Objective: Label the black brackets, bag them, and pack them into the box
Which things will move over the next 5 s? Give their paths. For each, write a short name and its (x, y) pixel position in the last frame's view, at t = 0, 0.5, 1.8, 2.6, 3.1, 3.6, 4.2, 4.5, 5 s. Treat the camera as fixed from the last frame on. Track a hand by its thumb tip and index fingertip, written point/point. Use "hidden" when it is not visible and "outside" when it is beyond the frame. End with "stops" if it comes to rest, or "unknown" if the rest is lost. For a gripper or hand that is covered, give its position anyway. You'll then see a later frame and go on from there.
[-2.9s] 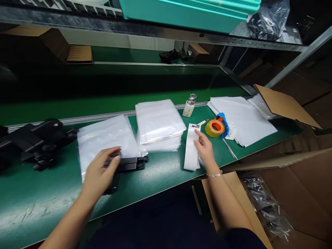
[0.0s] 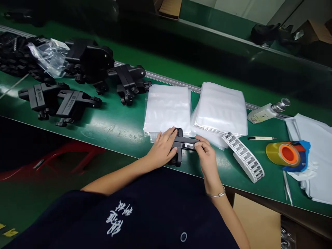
black bracket: (182, 144) (181, 143) (180, 141) (188, 147) (189, 147) (195, 153) (228, 158) (235, 160) (246, 161)
small barcode label: (189, 146) (187, 147) (186, 147) (186, 148) (185, 148) (198, 151) (216, 156) (220, 156) hidden
clear plastic bag: (168, 112) (168, 112) (168, 112) (168, 112) (168, 112) (171, 112) (166, 114) (165, 115) (167, 119)
left hand: (174, 144)/(178, 129) (178, 143)/(185, 134) (178, 144)/(184, 134) (184, 158)/(189, 157) (176, 152)/(181, 150) (173, 129)/(177, 124) (158, 132)/(162, 132) (160, 128)/(157, 130) (158, 115)/(155, 117)
right hand: (195, 143)/(193, 147) (192, 143)/(192, 148) (190, 144)/(190, 149) (195, 155)/(195, 141) (196, 155)/(195, 141) (205, 162)/(204, 149) (226, 171)/(227, 163) (231, 171)/(231, 160) (242, 166)/(230, 152)

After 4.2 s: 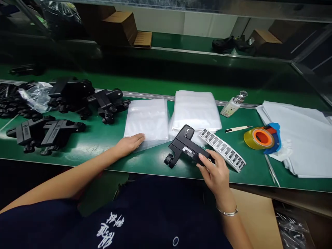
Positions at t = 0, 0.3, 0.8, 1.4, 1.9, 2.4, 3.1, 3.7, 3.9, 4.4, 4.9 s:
black bracket: (188, 148) (189, 148) (196, 145) (200, 152) hidden hidden (165, 145) (160, 161) (153, 171) (166, 169) outside
clear plastic bag: (147, 124) (147, 126) (148, 129) (157, 152) (158, 144) (161, 148) (155, 147) (171, 162) (163, 169) (167, 163) outside
left hand: (139, 142)/(145, 142) (140, 138)/(138, 140) (135, 126)/(133, 128) (165, 172)/(173, 158) (166, 150)/(165, 151) (155, 146)/(155, 149) (146, 148)/(146, 153) (148, 162)/(160, 151) (138, 173)/(148, 160) (161, 174)/(172, 143) (282, 248)/outside
right hand: (200, 163)/(196, 155) (202, 162)/(200, 151) (208, 154)/(201, 145) (213, 160)/(205, 150) unknown

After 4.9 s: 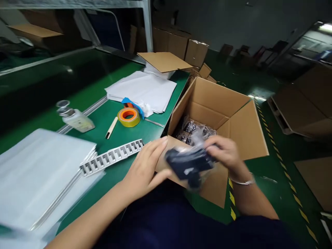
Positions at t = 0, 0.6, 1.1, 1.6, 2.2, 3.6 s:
black bracket: (189, 163) (213, 155) hidden hidden (208, 152) (208, 152)
clear plastic bag: (190, 161) (213, 153) hidden hidden (208, 151) (208, 151)
large cardboard box: (210, 131) (208, 126) (205, 127) (208, 131) (204, 123) (206, 126)
left hand: (168, 165)/(171, 142) (188, 160)/(193, 148) (189, 163)/(193, 148) (189, 163)/(193, 148) (190, 153)/(191, 150) (190, 154)/(189, 150)
right hand: (209, 150)/(204, 152) (210, 143)/(212, 143) unknown

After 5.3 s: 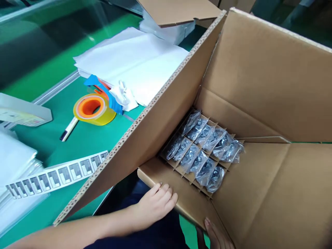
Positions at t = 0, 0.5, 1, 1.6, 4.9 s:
left hand: (170, 198)/(175, 195) (173, 202)/(175, 196) (175, 196)/(179, 190) (150, 124)/(144, 120) unknown

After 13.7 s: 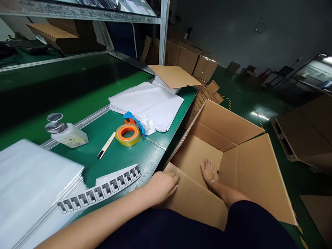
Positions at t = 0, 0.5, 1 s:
large cardboard box: (218, 169) (207, 159) (203, 150)
left hand: (176, 187)/(175, 188) (148, 114)/(150, 117) (148, 131)/(149, 133)
right hand: (204, 163)/(207, 158) (204, 104)/(201, 96) (157, 119)/(157, 121)

